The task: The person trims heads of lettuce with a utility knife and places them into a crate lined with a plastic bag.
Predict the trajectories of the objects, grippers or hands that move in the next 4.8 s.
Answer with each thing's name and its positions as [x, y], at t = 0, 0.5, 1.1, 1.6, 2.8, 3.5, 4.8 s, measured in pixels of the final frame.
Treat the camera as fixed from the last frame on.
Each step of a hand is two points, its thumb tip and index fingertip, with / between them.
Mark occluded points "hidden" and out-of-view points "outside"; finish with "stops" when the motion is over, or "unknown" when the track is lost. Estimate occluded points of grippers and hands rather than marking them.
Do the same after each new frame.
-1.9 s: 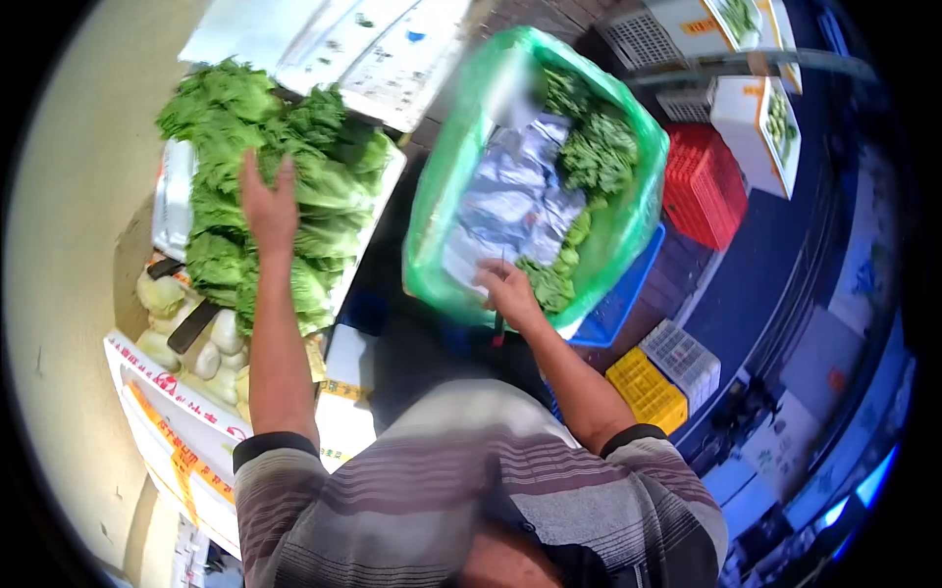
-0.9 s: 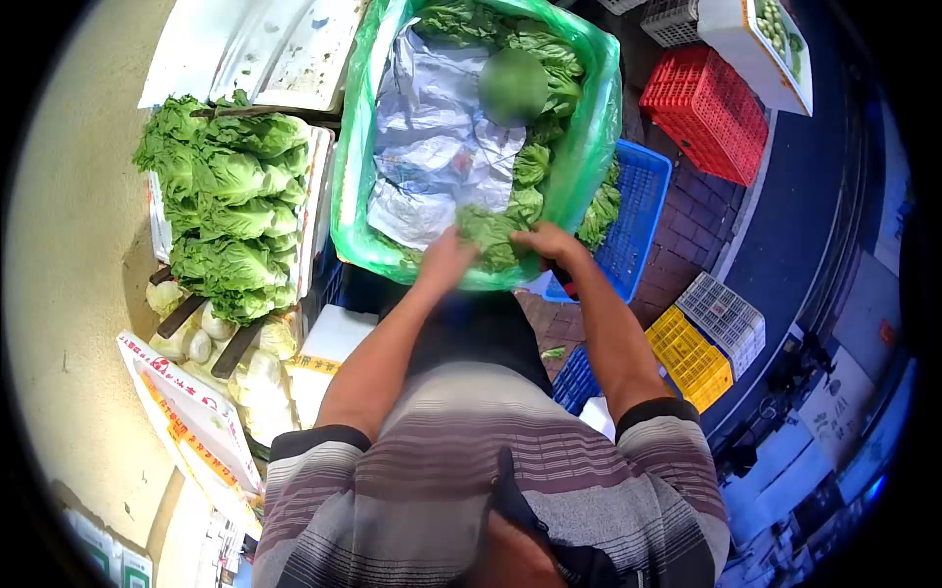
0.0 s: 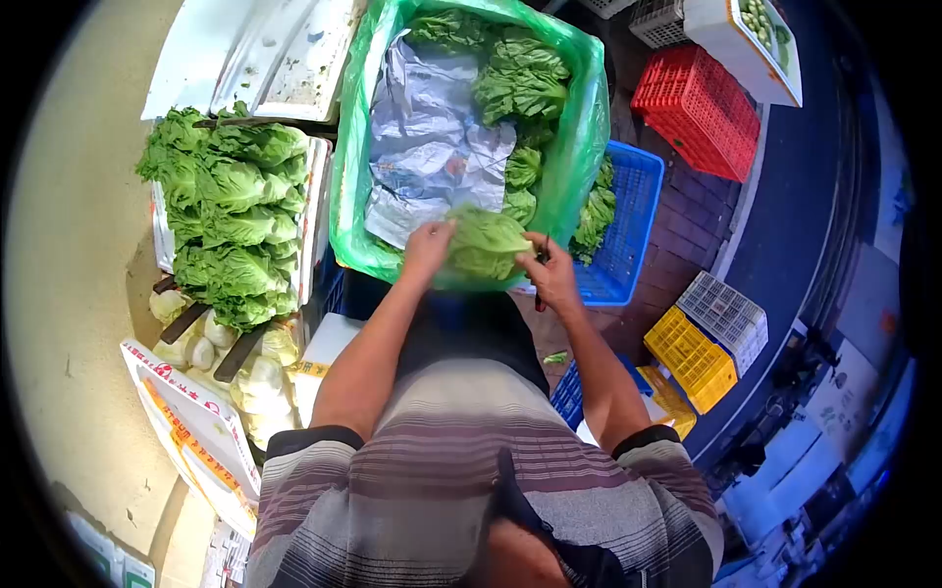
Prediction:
utility knife with red and black handle: [540, 291] [581, 330] [620, 316] [657, 300] [682, 317] [688, 318] [584, 287]
head of green lettuce: [486, 244] [541, 245] [556, 241] [590, 261] [617, 273] [653, 277] [164, 267]
left hand: [450, 223]/[449, 233] [502, 212]/[507, 192] [517, 213]/[544, 204] [560, 223]/[588, 223] [612, 242]/[624, 244] [651, 259]/[640, 215] [141, 271]/[140, 254]
right hand: [520, 259]/[525, 239] [600, 270]/[590, 255] [638, 312]/[638, 277] [654, 322]/[672, 279] [690, 321]/[684, 296] [679, 314]/[679, 306] [580, 236]/[582, 236]

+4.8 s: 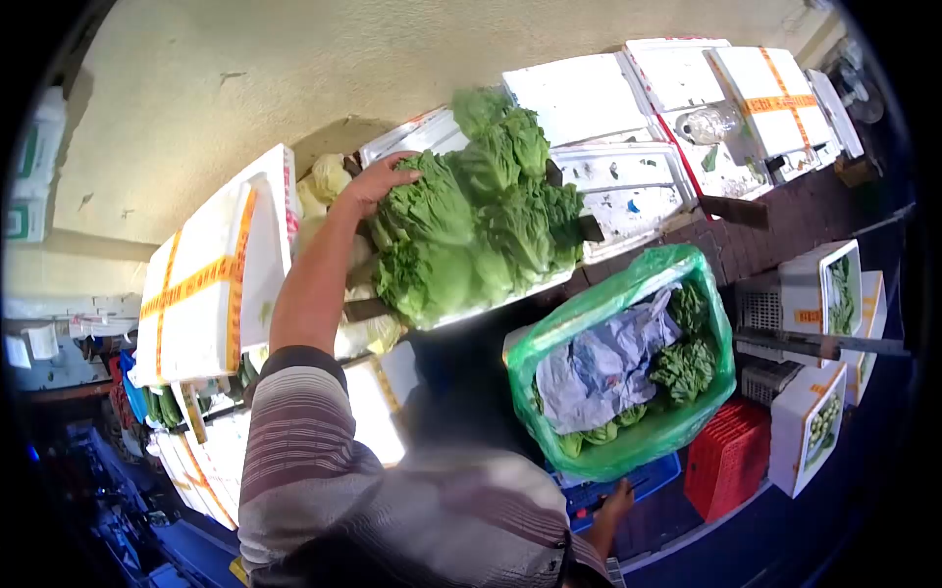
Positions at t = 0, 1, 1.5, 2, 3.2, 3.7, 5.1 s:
utility knife with red and black handle: [595, 507] [590, 465] [654, 414] [652, 405] [656, 443] [617, 511] [642, 557]
head of green lettuce: [431, 201] [455, 178] stops
head of green lettuce: [679, 370] [679, 370] [678, 372] [674, 371] [682, 391] [652, 448] [637, 499]
left hand: [421, 177]/[420, 157] [440, 132]/[430, 117] [541, 308]/[546, 298] [557, 378]/[554, 368] [587, 407]/[585, 394] [656, 425]/[660, 406] [659, 494]/[653, 499]
right hand: [624, 480]/[622, 480] [613, 437]/[610, 437] [697, 390]/[680, 399] [692, 387]/[685, 393] [688, 413]/[692, 413] [657, 491]/[654, 486] [635, 563]/[654, 552]

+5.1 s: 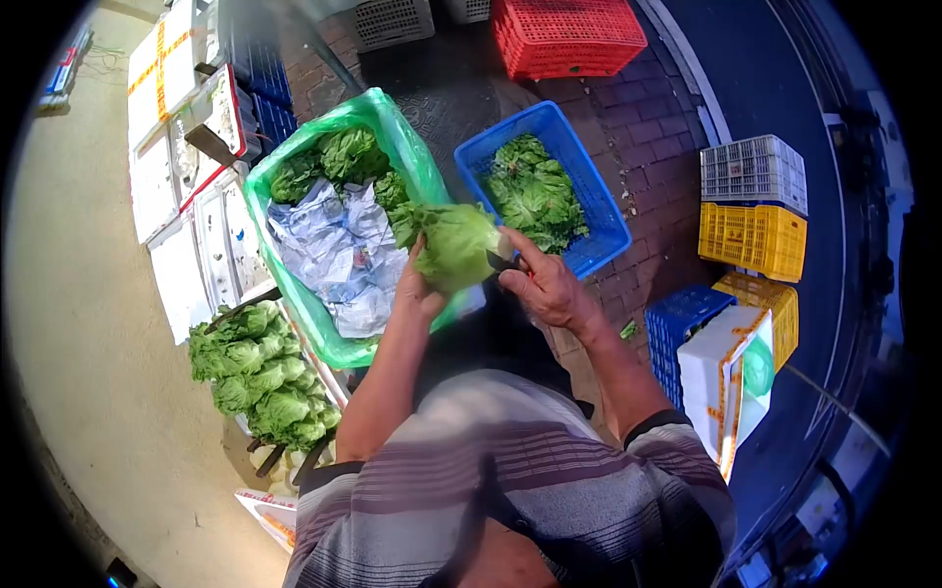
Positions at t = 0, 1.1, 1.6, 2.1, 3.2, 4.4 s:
utility knife with red and black handle: [502, 263] [531, 265] [575, 297] [575, 287] [426, 310] [370, 164]
head of green lettuce: [453, 245] [475, 250] [484, 251] [446, 257] [242, 422] [246, 420]
left hand: [419, 232]/[447, 227] [447, 237]/[472, 233] [449, 234]/[470, 230] [409, 252]/[408, 237] [222, 420]/[227, 421] [271, 376]/[273, 371]
right hand: [506, 279]/[507, 233] [536, 265]/[528, 237] [560, 251]/[547, 239] [613, 222]/[577, 239] [393, 255]/[401, 278] [349, 121]/[360, 129]

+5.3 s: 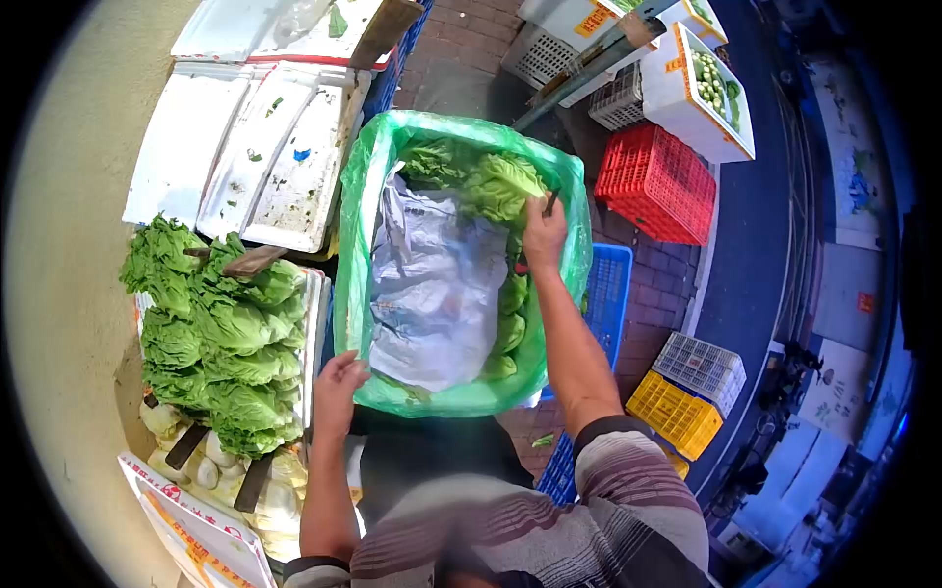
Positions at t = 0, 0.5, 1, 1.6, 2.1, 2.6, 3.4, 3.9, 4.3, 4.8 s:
utility knife with red and black handle: [533, 243] [555, 393] [612, 412] [628, 440] [607, 443] [647, 410] [648, 405] [651, 405] [639, 400] [619, 438]
head of green lettuce: [505, 188] [502, 324] [566, 358] [563, 372] [584, 358] [601, 354] [598, 356] [594, 359] [590, 361] [603, 364]
loose lettuce leaf: hidden hidden hidden [651, 374] [680, 375] [680, 375] [680, 375] [680, 375] [680, 375] hidden
left hand: [356, 366]/[355, 353] [461, 295]/[487, 289] [545, 335]/[561, 322] [572, 350]/[576, 344] [593, 336]/[602, 335] [609, 339]/[620, 335] [608, 341]/[616, 336] unknown
right hand: [532, 198]/[539, 196] [533, 390]/[551, 366] [607, 423]/[624, 394] [649, 400]/[642, 400] [630, 408]/[611, 404] [642, 418]/[662, 388] [647, 413]/[660, 385] [649, 410]/[657, 386] [638, 409]/[642, 387] [662, 399]/[634, 395]

